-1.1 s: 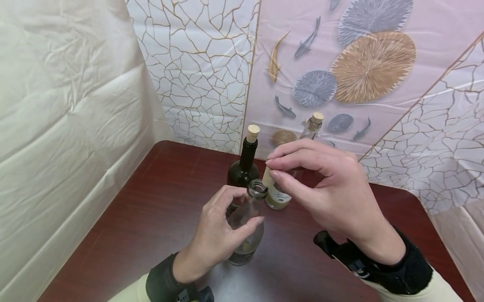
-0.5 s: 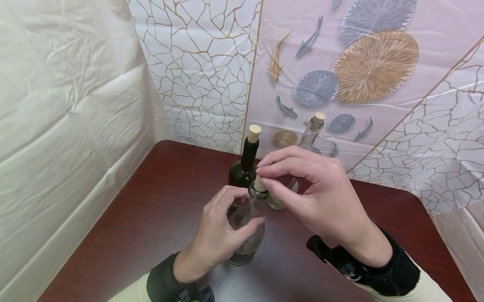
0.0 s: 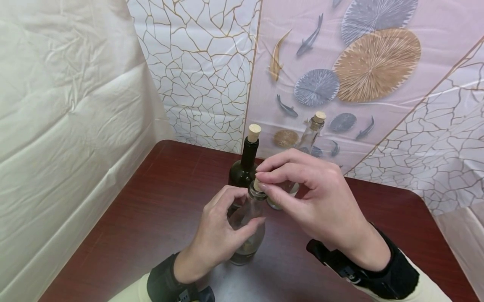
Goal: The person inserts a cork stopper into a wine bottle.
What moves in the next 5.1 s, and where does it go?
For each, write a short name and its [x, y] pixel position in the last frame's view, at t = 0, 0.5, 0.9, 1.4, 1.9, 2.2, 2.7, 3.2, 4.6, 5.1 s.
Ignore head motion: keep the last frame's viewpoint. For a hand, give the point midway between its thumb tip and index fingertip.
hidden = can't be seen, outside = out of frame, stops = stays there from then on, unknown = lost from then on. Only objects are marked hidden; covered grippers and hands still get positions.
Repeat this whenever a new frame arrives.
right hand: [265, 185] [265, 185] [263, 185] [264, 184] [266, 188] [263, 185] [260, 179] [267, 182] [276, 174] [323, 177]

